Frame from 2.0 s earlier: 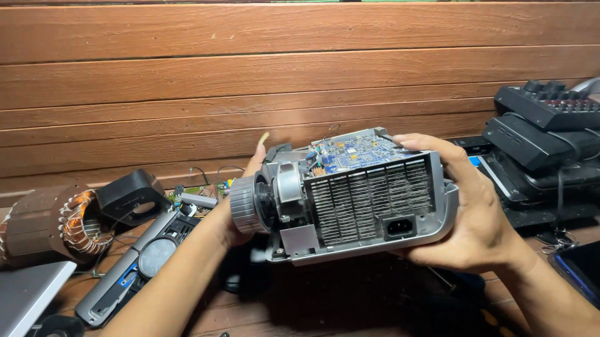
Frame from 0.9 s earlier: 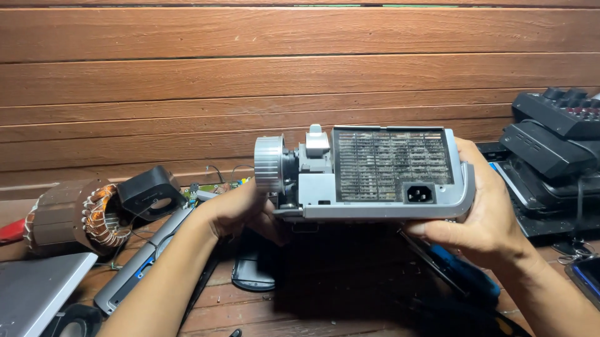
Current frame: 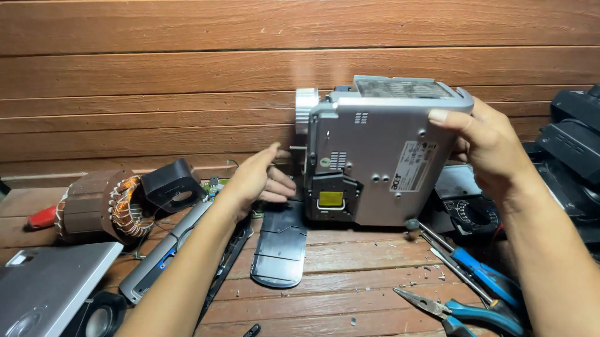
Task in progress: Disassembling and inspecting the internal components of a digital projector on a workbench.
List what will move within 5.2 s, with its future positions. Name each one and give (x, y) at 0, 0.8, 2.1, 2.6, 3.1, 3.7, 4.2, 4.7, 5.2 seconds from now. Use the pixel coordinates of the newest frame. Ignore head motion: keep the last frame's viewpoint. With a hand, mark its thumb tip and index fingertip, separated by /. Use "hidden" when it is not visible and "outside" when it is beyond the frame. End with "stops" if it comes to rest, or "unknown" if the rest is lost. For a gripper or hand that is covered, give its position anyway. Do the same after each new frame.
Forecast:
silver Acer projector: (380, 154) (382, 157) (380, 168) (381, 169) (383, 167) (381, 166) (373, 166) (372, 167) (370, 169)
left hand: (276, 145)/(290, 154) (335, 194)/(314, 157) (333, 200)/(306, 157) (277, 156)/(272, 147) (297, 179)/(320, 156) (319, 187)/(317, 156) (336, 202)/(338, 179) (343, 205)/(335, 182) (355, 200)/(336, 180)
right hand: (437, 117)/(428, 103) (430, 119)/(427, 118) (458, 130)/(448, 123) (460, 130)/(488, 102) (431, 148)/(466, 94) (429, 151)/(465, 95) (444, 151)/(485, 99) (445, 190)/(457, 174) (413, 198)/(429, 145)

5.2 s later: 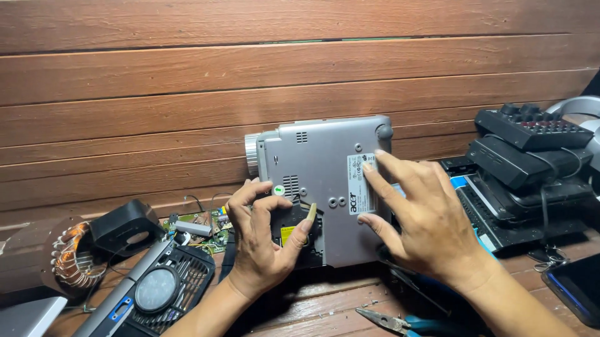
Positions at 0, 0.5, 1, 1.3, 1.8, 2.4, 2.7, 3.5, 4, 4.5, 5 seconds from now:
small silver precision screwdriver: hidden hidden hidden hidden hidden hidden hidden (398, 219) (366, 222) (357, 221) (356, 216)
long blue-handled screwdriver: (422, 279) (422, 279) (422, 279) (422, 279) (408, 276) (409, 274) (411, 278) (401, 293) stops
right hand: (360, 217)/(366, 167) (349, 258)/(345, 214) (417, 242)/(424, 238) (404, 265)/(413, 262) (396, 261)/(395, 245) (395, 254)/(408, 248) (393, 248)/(405, 242) (409, 225)/(407, 222) (373, 232)/(377, 227) (354, 225)/(352, 224) (360, 219)/(355, 221)

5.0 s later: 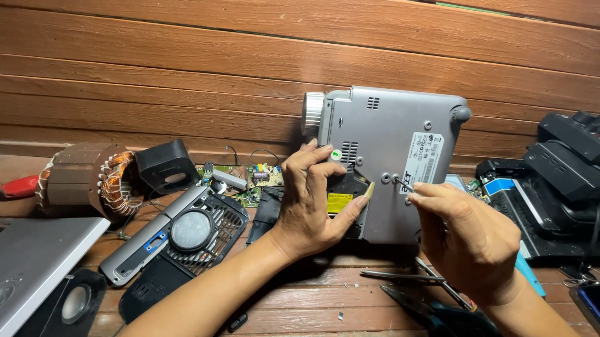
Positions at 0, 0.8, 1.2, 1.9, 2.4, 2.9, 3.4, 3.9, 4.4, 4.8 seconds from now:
small silver precision screwdriver: (419, 195) (419, 193) (422, 193) (416, 193) (405, 189) (406, 188) (407, 188) (408, 189) (420, 187) (474, 200)
right hand: (423, 198)/(417, 200) (424, 195)/(411, 192) (423, 193)/(416, 191) (422, 194)/(414, 197) (411, 191)/(401, 195) (410, 195)/(402, 198) (410, 195)/(402, 190) (411, 193)/(402, 191) (418, 192)/(423, 177) (465, 199)/(475, 188)

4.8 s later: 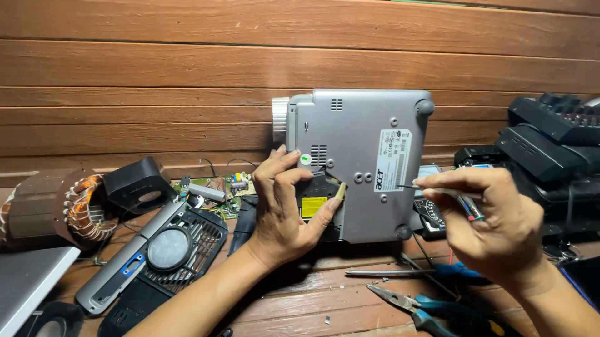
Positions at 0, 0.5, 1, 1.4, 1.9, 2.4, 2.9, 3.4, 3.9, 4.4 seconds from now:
small silver precision screwdriver: (441, 192) (412, 211) (407, 213) (404, 212) (406, 211) (403, 213) (412, 217) stops
right hand: (432, 191)/(440, 180) (416, 218)/(413, 208) (408, 225)/(401, 214) (419, 220)/(398, 215) (410, 223)/(401, 208) (411, 220)/(400, 208) (405, 222)/(411, 204) (406, 218)/(410, 202) (390, 223)/(410, 195) (385, 225)/(400, 203)

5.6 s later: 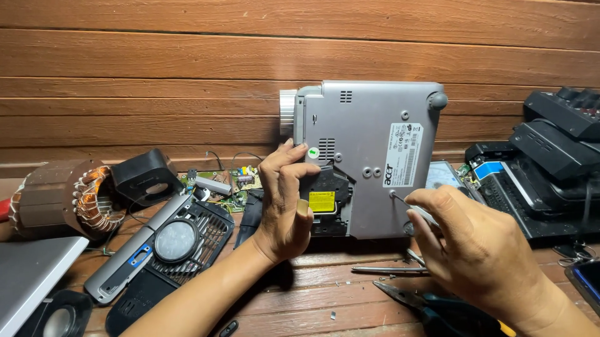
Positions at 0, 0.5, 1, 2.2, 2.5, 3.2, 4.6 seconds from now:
silver Acer projector: (364, 159) (364, 159) (364, 160) (362, 163) (360, 163) (346, 154) (349, 155)
small silver precision screwdriver: (422, 213) (421, 212) (422, 213) (441, 198) (405, 188) (338, 178) (334, 177)
left hand: (304, 216)/(316, 170) (304, 217)/(318, 170) (301, 217)/(317, 171) (284, 172)/(280, 153) (278, 151)/(290, 148) (281, 153)/(291, 144) (283, 151)/(297, 147)
right hand: (414, 217)/(413, 203) (421, 212)/(409, 205) (417, 215)/(412, 205) (433, 199)/(438, 189) (395, 187)/(397, 182) (331, 178)/(326, 169) (325, 173)/(326, 164)

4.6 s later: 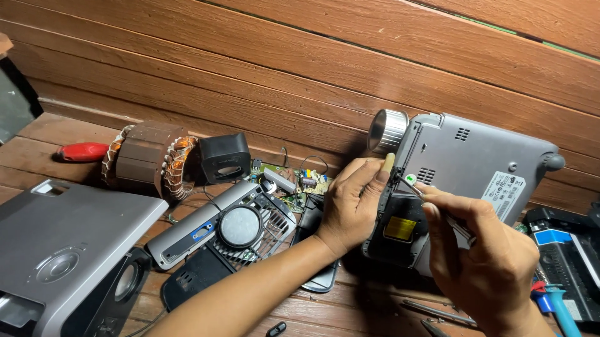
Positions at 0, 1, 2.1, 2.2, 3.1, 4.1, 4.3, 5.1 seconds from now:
small silver precision screwdriver: (442, 212) (442, 211) (436, 209) (440, 210) (440, 209) (544, 205) (535, 221) (521, 216)
left hand: (384, 170)/(392, 168) (372, 166)/(383, 160) (384, 178)/(386, 165) (389, 200)/(385, 164) (408, 208)/(372, 157) (398, 176)/(373, 147) (398, 175)/(372, 153) (396, 177)/(370, 159)
right hand: (433, 205)/(436, 196) (435, 206)/(436, 198) (431, 203)/(433, 194) (433, 204)/(436, 196) (433, 201)/(437, 196) (550, 212)/(549, 200) (531, 219)/(522, 210) (514, 219)/(526, 209)

